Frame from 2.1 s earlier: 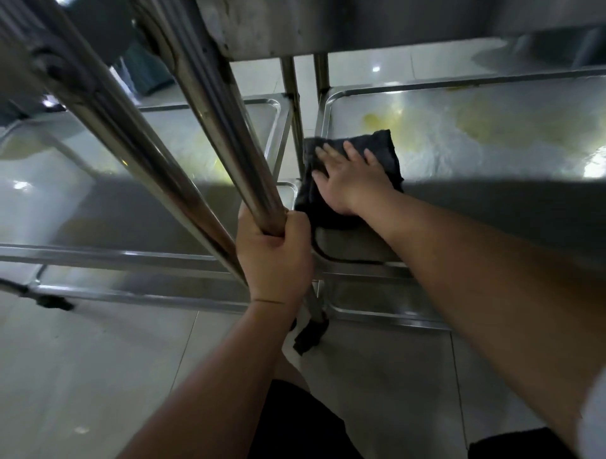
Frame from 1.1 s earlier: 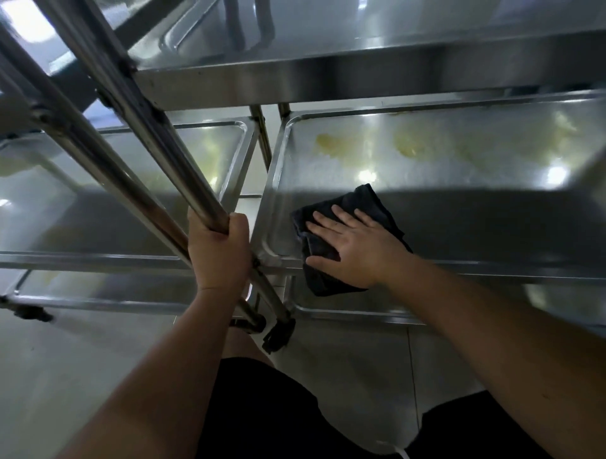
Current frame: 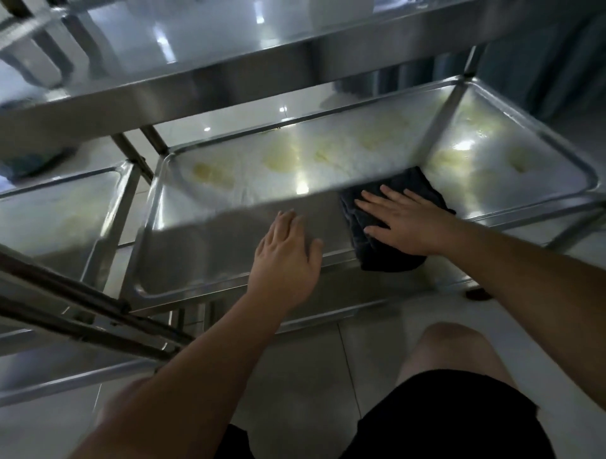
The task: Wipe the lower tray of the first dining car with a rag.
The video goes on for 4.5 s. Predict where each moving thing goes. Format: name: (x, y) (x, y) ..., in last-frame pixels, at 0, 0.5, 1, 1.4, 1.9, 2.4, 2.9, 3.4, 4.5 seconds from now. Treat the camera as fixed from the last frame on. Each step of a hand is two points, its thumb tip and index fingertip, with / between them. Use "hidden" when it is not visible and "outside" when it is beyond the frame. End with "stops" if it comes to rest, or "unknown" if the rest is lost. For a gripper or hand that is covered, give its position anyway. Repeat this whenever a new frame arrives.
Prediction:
dark gray rag: (395, 218) (484, 196) (517, 170) (445, 168) (463, 164) (539, 160) (457, 218) (485, 203) (307, 214)
left hand: (317, 237)/(302, 212) (386, 215)/(369, 191) (392, 217)/(363, 193) (388, 221)/(364, 192) (389, 222)/(364, 191) (387, 223)/(364, 195) (382, 217)/(363, 194) (351, 218)/(355, 193) (236, 245)/(225, 230)
right hand: (364, 226)/(356, 196) (454, 201)/(444, 172) (474, 158)/(492, 141) (417, 174)/(409, 152) (439, 172)/(428, 150) (511, 143)/(538, 129) (414, 218)/(433, 185) (442, 197)/(463, 174) (270, 221)/(284, 192)

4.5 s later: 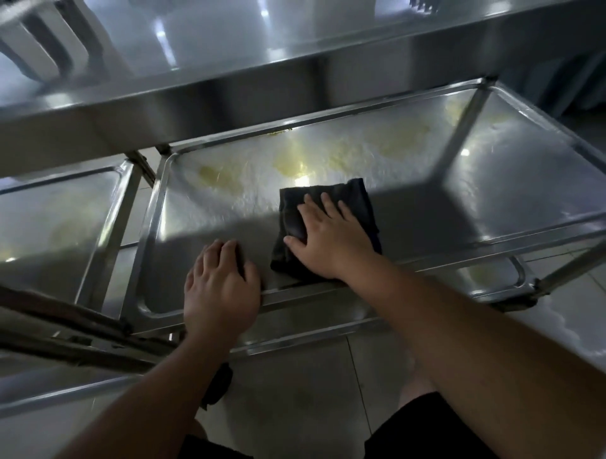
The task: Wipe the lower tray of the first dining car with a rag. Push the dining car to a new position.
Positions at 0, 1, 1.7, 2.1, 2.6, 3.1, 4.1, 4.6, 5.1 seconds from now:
dark gray rag: (325, 227) (307, 335) hidden hidden hidden hidden hidden outside outside
left hand: (249, 261)/(236, 242) (231, 320)/(227, 298) unknown
right hand: (286, 235)/(300, 202) (343, 329)/(336, 328) unknown

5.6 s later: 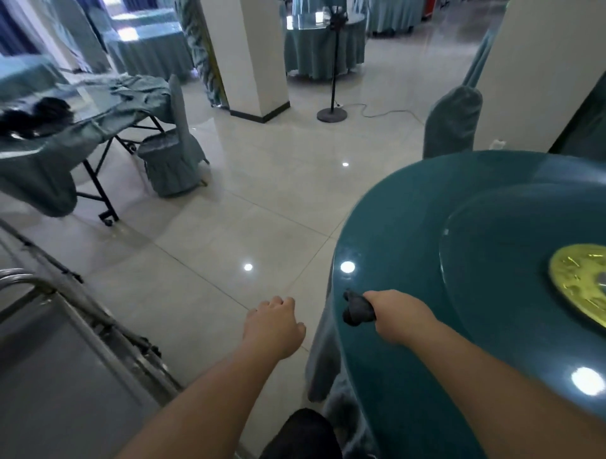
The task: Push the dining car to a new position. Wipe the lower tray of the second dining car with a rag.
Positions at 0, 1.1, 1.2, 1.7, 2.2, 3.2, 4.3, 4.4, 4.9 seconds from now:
dark gray rag: (358, 309) (194, 217) (175, 224) (139, 253) (162, 315) (198, 430) (184, 433) (168, 418) outside
left hand: (301, 319)/(289, 303) (177, 237)/(169, 237) (160, 245)/(151, 247) (142, 288)/(135, 303) (189, 340)/(190, 354) (244, 442)/outside outside outside outside
right hand: (384, 314)/(371, 311) (204, 212)/(198, 220) (186, 220)/(182, 225) (142, 250)/(141, 255) (163, 297)/(158, 311) (195, 413)/(195, 430) (198, 442)/outside (177, 433)/(153, 454) outside

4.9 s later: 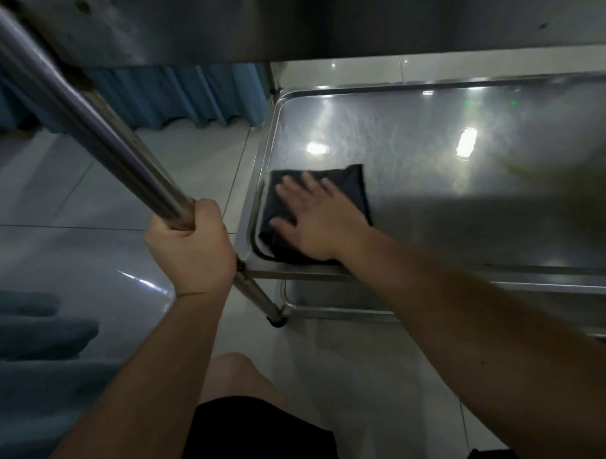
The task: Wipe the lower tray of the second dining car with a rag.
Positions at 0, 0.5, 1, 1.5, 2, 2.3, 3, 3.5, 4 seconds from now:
dark gray rag: (314, 213) (442, 153) (295, 216) (302, 161) (286, 231) (331, 241) (489, 241) outside outside
left hand: (205, 202)/(205, 211) (206, 206)/(204, 216) (204, 204)/(200, 218) (208, 208)/(199, 221) (204, 204)/(200, 215) (202, 202)/(192, 212) (405, 240)/(389, 222) (499, 225)/(472, 201) (530, 234)/(477, 195)
right hand: (274, 218)/(281, 184) (401, 137)/(425, 125) (254, 222)/(256, 190) (267, 155)/(277, 137) (241, 241)/(238, 205) (291, 249)/(287, 213) (445, 244)/(438, 203) outside/(605, 202) outside

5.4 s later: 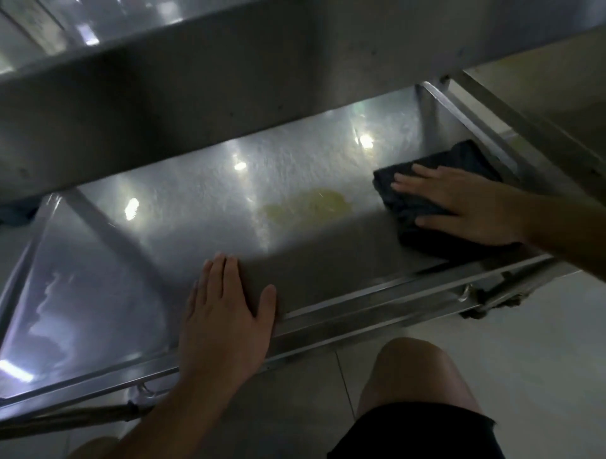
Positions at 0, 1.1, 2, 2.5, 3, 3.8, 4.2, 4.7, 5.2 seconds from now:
dark gray rag: (442, 199) (435, 154) (396, 166) (330, 188) (183, 234) (324, 238) (212, 297) (183, 330) (179, 404)
left hand: (269, 285)/(230, 256) (269, 284)/(227, 249) (268, 284)/(227, 249) (163, 296)/(157, 270) (102, 310)/(95, 282) (109, 311)/(98, 285) (103, 308)/(96, 282) (100, 308)/(108, 298) (91, 343)/(94, 315)
right hand: (414, 219)/(393, 181) (389, 149)/(403, 130) (351, 159)/(374, 139) (290, 187)/(300, 161) (135, 250)/(155, 210) (277, 235)/(305, 197) (147, 326)/(183, 256) (171, 387)/(142, 318) (185, 431)/(147, 420)

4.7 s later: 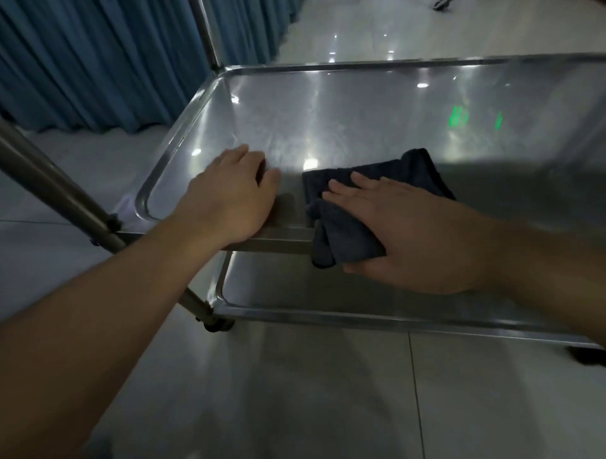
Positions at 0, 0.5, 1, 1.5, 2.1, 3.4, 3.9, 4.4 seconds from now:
dark gray rag: (374, 206) (367, 275) (344, 309) (266, 241) (271, 294) (260, 230) (260, 262) (243, 271)
left hand: (273, 167)/(265, 171) (276, 186)/(276, 165) (250, 321)/(259, 310) (200, 315)/(187, 322) (198, 279)/(193, 282) (197, 284)/(190, 288) (199, 285)/(191, 289) (199, 283)/(195, 288)
right hand: (344, 261)/(323, 185) (364, 307)/(322, 280) (328, 300)/(336, 310) (264, 241)/(264, 234) (247, 314)/(250, 284) (232, 234)/(244, 215) (240, 272)/(240, 247) (209, 282)/(212, 261)

